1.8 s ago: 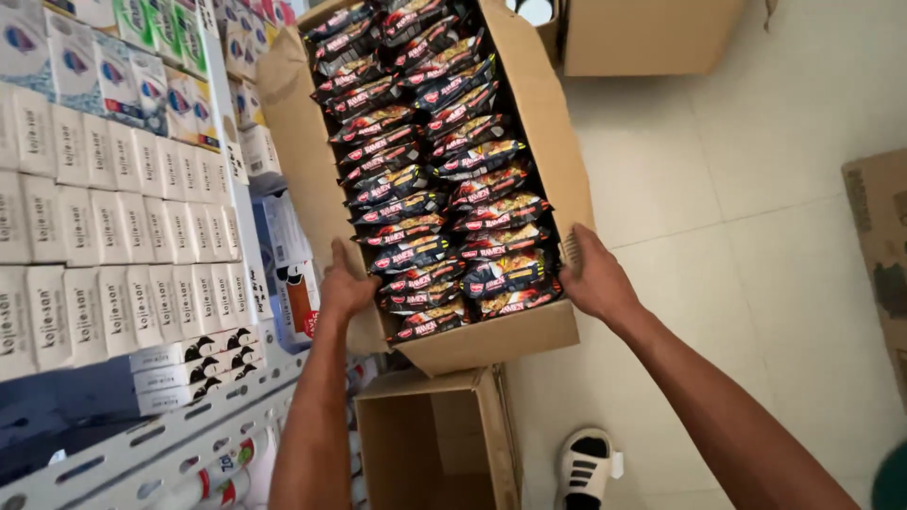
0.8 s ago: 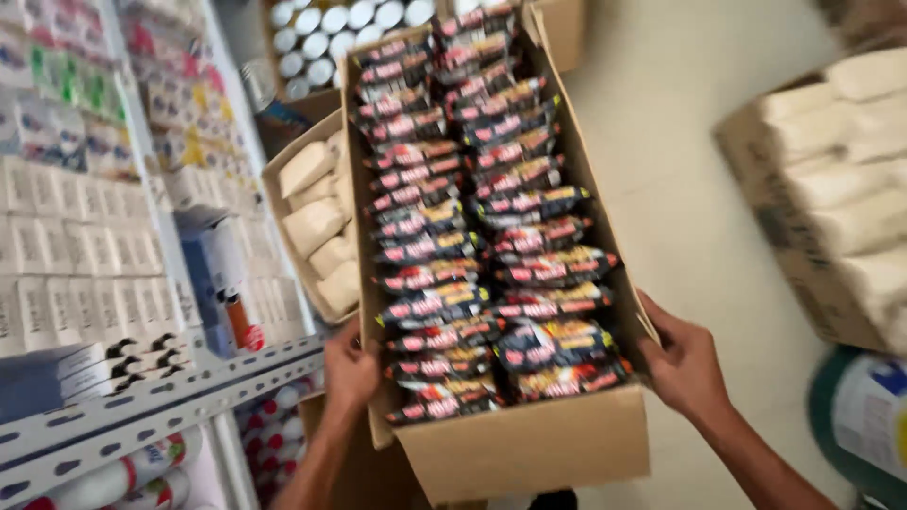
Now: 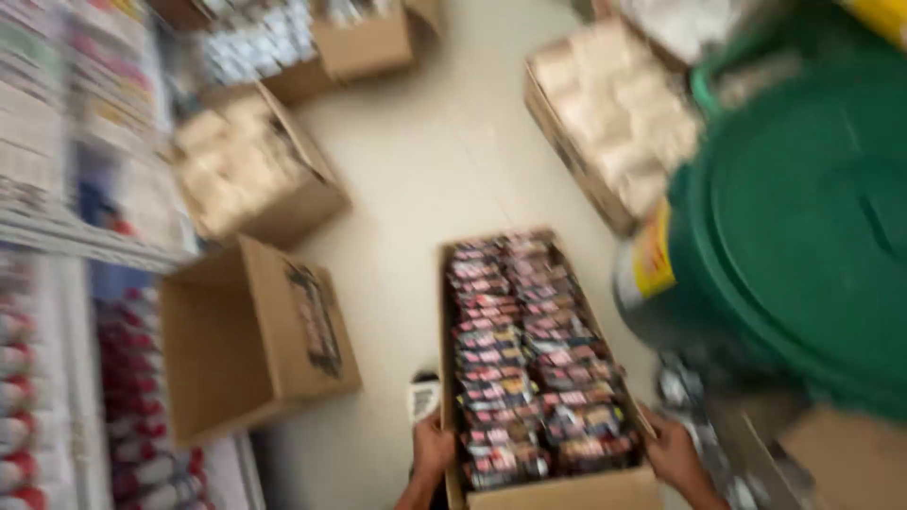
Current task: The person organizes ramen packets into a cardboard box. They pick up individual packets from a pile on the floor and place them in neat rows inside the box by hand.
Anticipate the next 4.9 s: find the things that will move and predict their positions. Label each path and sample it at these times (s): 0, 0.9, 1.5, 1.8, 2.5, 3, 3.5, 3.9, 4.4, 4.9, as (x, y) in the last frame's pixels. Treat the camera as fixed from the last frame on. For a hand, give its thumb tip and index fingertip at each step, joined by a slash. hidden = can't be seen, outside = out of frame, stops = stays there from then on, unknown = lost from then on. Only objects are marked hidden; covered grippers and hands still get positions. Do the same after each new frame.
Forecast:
open cardboard box of ramen packets: (536, 368) (536, 428) (547, 417) stops
red and black ramen packet: hidden outside outside outside outside outside (538, 500) (533, 485) (599, 495) (648, 401)
left hand: (454, 417)/(465, 419) outside outside outside outside outside (498, 481)/(499, 472) (501, 482)/(504, 457) (581, 508)/(592, 473) (570, 377)/(572, 336)
right hand: (641, 428)/(633, 404) outside outside outside outside outside outside outside outside/(598, 491) (643, 442)/(657, 420)

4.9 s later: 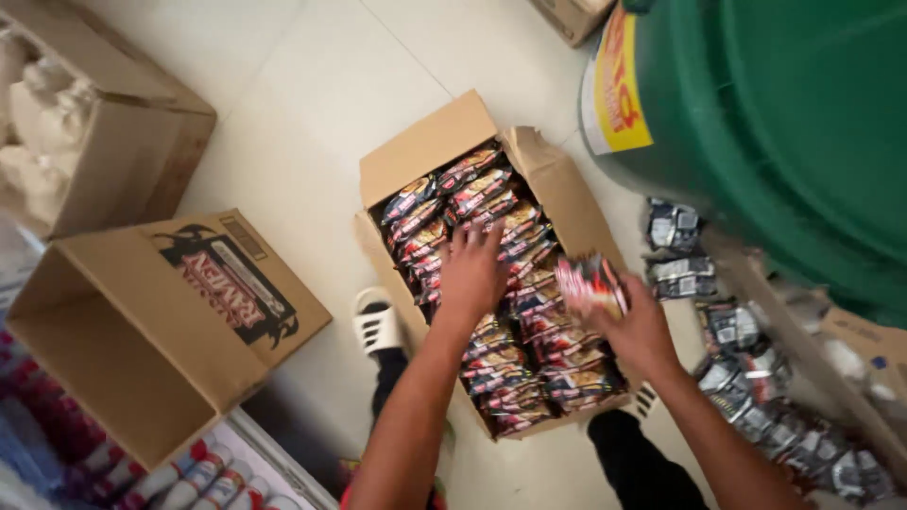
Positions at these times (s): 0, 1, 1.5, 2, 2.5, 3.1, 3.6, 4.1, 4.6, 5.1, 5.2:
red and black ramen packet: (590, 283) (510, 162) (527, 177) (495, 188) stops
red and black ramen packet: (765, 371) (765, 371) (765, 371) (765, 371) (765, 371) (723, 385) (676, 474) (539, 441) (484, 397) (456, 396) (423, 393)
left hand: (506, 269)/(498, 222) (507, 216)/(510, 195) (500, 224)/(505, 183) (557, 292)/(575, 262) (698, 368)/(699, 347) (683, 360)/(677, 358) (663, 433)/(659, 440) (513, 402)/(513, 383) (444, 351)/(446, 346) (406, 338)/(411, 340) (399, 332)/(404, 339)
right hand: (594, 314)/(608, 284) (524, 203)/(539, 183) (537, 211)/(560, 190) (608, 330)/(629, 321) (678, 405)/(695, 403) (701, 405)/(711, 406) (649, 506)/(654, 493) (528, 464)/(545, 437) (524, 439)/(528, 424) (543, 410)/(506, 405) (509, 385)/(478, 382)

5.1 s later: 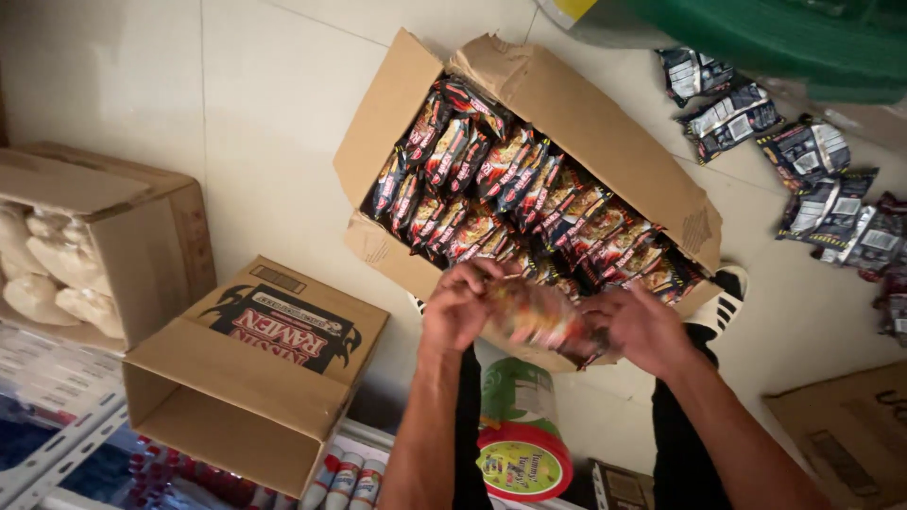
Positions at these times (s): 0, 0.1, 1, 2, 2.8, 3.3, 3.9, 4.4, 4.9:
red and black ramen packet: (541, 317) (511, 329) (565, 223) (559, 139) (551, 134) (555, 140) (550, 137) (532, 144) (532, 144)
left hand: (470, 287)/(475, 287) (460, 286)/(468, 290) (504, 190)/(491, 182) (526, 168)/(529, 147) (531, 166)/(531, 150) (536, 169)/(531, 156) (543, 172)/(538, 144) (655, 201)/(663, 164) (797, 226)/(809, 192)
right hand: (635, 287)/(596, 298) (590, 279)/(559, 291) (576, 255)/(582, 237) (568, 167)/(585, 145) (561, 162)/(569, 140) (556, 155)/(566, 134) (570, 170)/(577, 136) (716, 228)/(737, 205) (802, 262)/(828, 252)

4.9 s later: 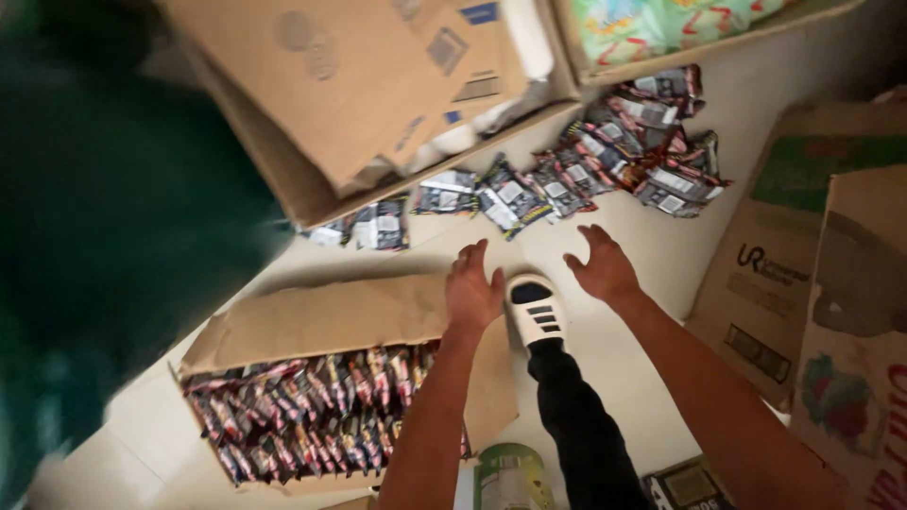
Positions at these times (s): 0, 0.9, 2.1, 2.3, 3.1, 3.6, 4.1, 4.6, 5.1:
red and black ramen packet: (556, 193) (564, 220) outside outside outside outside outside (327, 432) (339, 414)
left hand: (498, 270)/(480, 239) (577, 232)/(562, 234) outside/(331, 497) outside outside outside outside (309, 449)/(308, 423) (303, 439)/(313, 417)
right hand: (565, 257)/(580, 227) (576, 278)/(569, 259) (399, 494)/(390, 458) (387, 468)/(386, 450) (249, 489)/(249, 478) (239, 504)/(234, 487) (410, 497)/(392, 458) (383, 405)/(363, 384) (385, 375)/(362, 363)

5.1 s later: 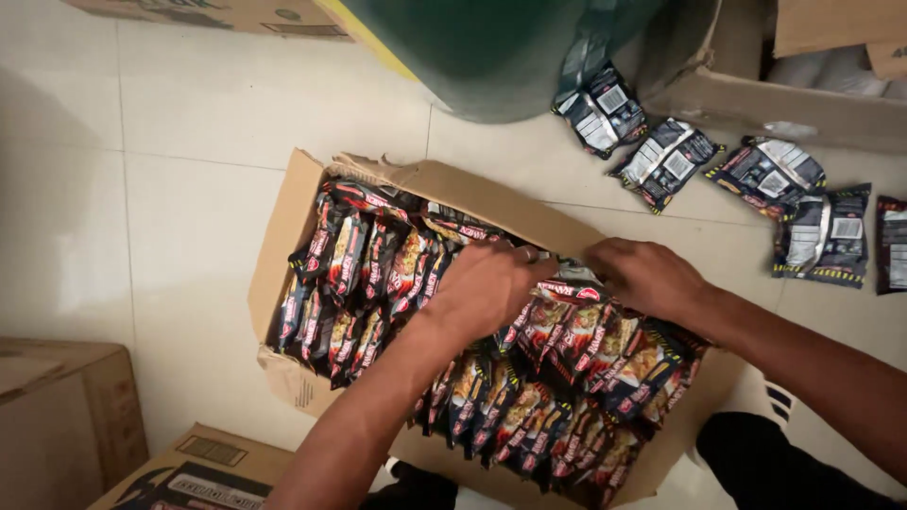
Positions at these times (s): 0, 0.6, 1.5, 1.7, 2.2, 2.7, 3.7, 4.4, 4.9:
red and black ramen packet: (567, 286) (575, 289) (545, 276) (538, 272) (534, 271) (525, 270) (563, 264) hidden hidden
left hand: (525, 281)/(550, 265) (539, 316)/(563, 275) (512, 270)/(526, 257) (513, 266)/(527, 250) (515, 276)/(520, 245) (500, 336)/(490, 329) (467, 296)/(451, 278) (679, 328)/(671, 309) (815, 251)/(789, 213)
right hand: (608, 286)/(587, 257) (598, 262)/(591, 253) (553, 281)/(550, 259) (555, 277)/(545, 258) (551, 272)/(544, 256) (533, 302)/(532, 265) (576, 276)/(580, 254) outside (876, 266)/(896, 265)

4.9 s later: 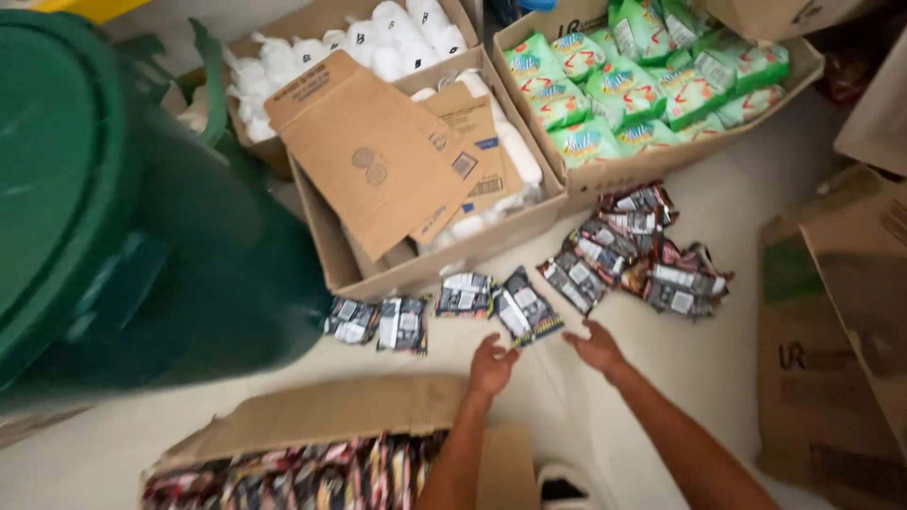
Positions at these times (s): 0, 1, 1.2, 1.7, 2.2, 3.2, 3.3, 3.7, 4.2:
dark ramen packet with yellow-striped edges: (523, 307) (505, 352) (429, 382) outside outside outside outside outside outside
left hand: (518, 351)/(499, 335) (520, 380)/(499, 345) (421, 410)/(411, 378) outside outside outside outside outside outside
right hand: (564, 334)/(586, 320) (514, 341)/(510, 347) (442, 387)/(439, 388) outside outside outside outside outside outside

